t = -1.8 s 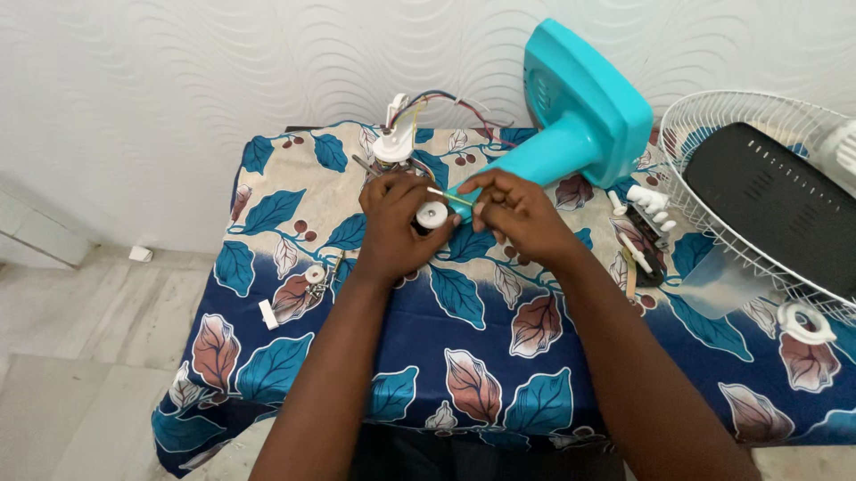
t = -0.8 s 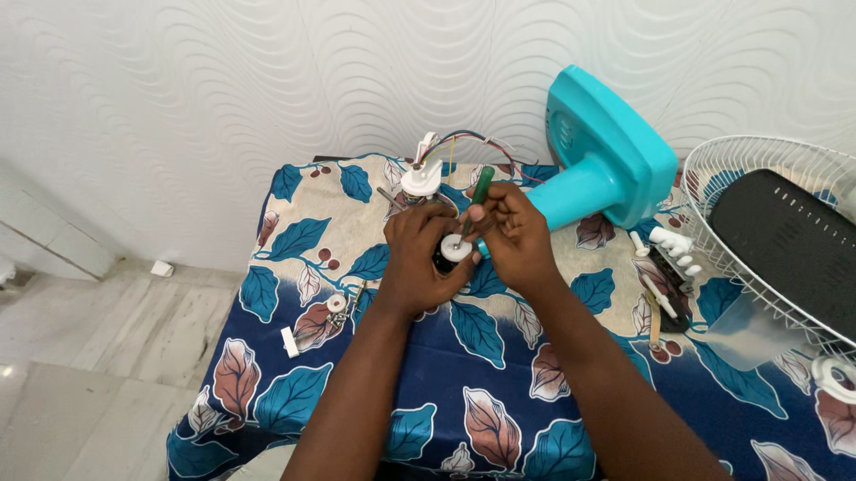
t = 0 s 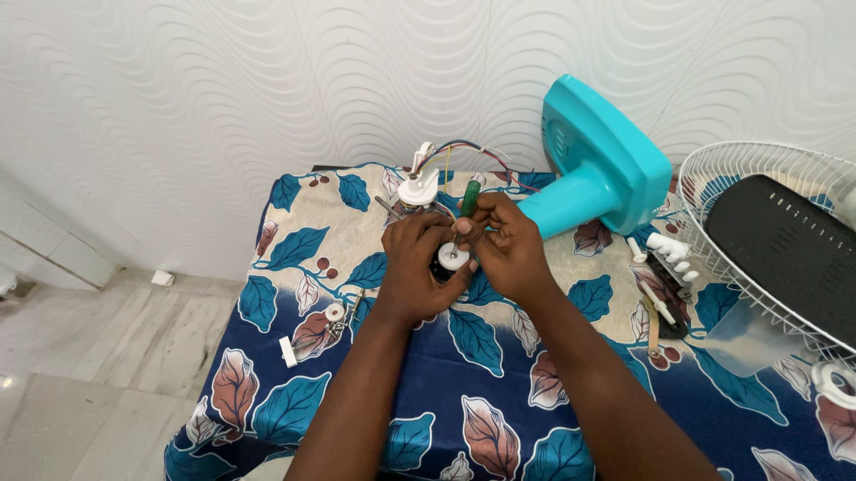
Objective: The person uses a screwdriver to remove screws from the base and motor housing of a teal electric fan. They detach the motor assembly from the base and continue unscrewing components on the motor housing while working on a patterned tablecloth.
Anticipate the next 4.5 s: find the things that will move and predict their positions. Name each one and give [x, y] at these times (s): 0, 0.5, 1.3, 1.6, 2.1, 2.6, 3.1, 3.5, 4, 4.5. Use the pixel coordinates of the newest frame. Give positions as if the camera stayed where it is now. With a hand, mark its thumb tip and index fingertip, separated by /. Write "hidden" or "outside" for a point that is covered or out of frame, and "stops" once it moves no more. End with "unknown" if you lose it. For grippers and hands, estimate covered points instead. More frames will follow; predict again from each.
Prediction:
green-handled screwdriver: [467, 211] [467, 211] [465, 212] [459, 215] [470, 219] [468, 216] [472, 218] [467, 220] [482, 215] [486, 215]
left hand: [472, 266]/[456, 234] [471, 270]/[457, 236] [473, 270]/[457, 235] [472, 269]/[457, 227] [471, 272]/[457, 232] [471, 273]/[461, 231] [473, 272]/[459, 239] [472, 271]/[458, 233] [462, 276]/[458, 237] [446, 273]/[456, 236]
right hand: [459, 224]/[462, 209] [460, 222]/[463, 209] [459, 225]/[460, 211] [459, 226]/[450, 212] [452, 231]/[470, 184] [455, 228]/[464, 181] [467, 224]/[470, 188] [450, 236]/[463, 186] [472, 219]/[479, 177] [476, 217]/[482, 178]

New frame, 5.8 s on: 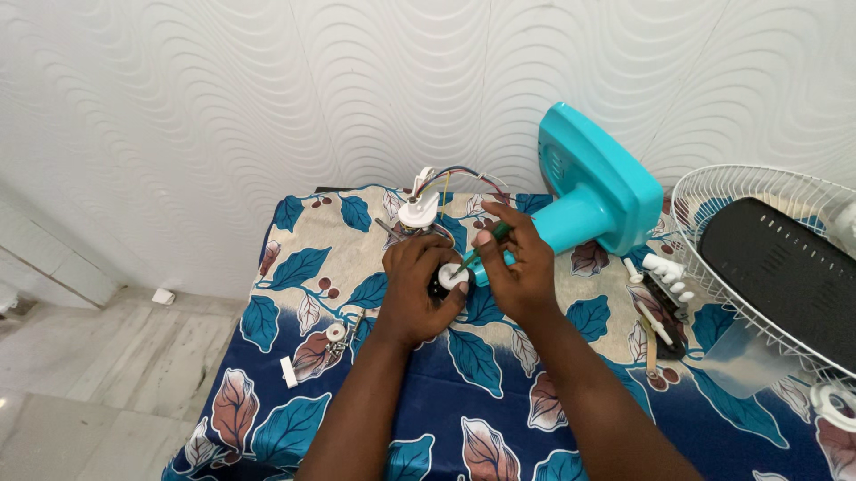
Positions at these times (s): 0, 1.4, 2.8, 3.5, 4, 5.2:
green-handled screwdriver: [490, 240] [477, 271] hidden [480, 270] [500, 286] [501, 289]
left hand: [465, 291]/[457, 259] [412, 257]/[407, 237] [411, 239]/[397, 224] stops
right hand: [479, 237]/[486, 206] [448, 289]/[451, 252] [439, 287]/[467, 227] [430, 292]/[456, 229] [489, 241]/[479, 230] [484, 234]/[480, 237]

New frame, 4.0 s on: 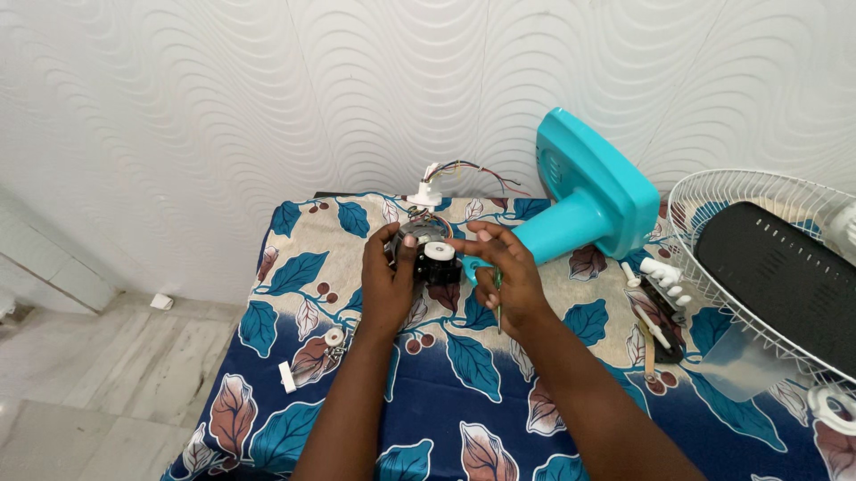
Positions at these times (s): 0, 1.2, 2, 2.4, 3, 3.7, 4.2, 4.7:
green-handled screwdriver: [498, 289] [498, 292] [481, 270] [478, 267] [481, 262] [466, 271] [476, 266] [474, 266]
left hand: [410, 239]/[398, 226] [408, 243]/[398, 227] [410, 243]/[397, 231] [412, 243]/[403, 235] [415, 245]/[404, 239] [412, 244]/[393, 237] [419, 247]/[396, 226] [397, 239]/[382, 234]
right hand: [487, 244]/[476, 233] [482, 237]/[478, 240] [456, 264]/[461, 263] [463, 269]/[460, 250] [462, 259]/[463, 245] [419, 292]/[449, 255] [429, 293]/[462, 235] [427, 292]/[459, 232]

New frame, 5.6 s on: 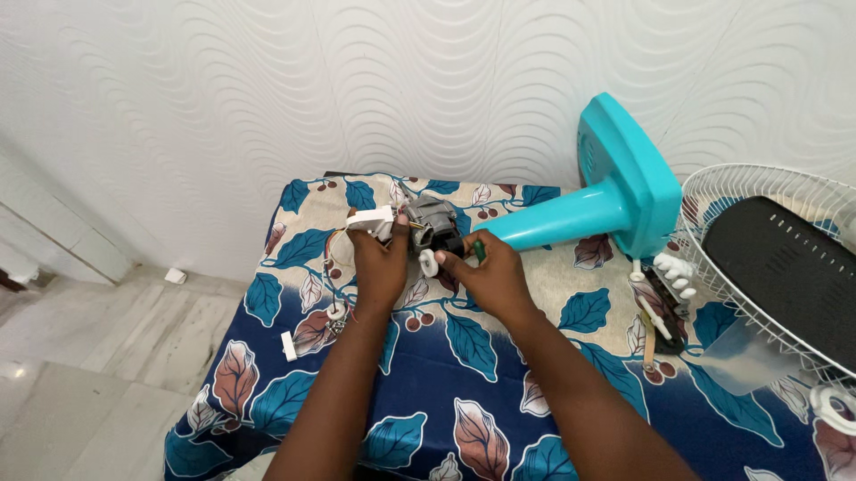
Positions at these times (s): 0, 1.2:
left hand: [403, 219]/[358, 208] [376, 309]/[363, 287]

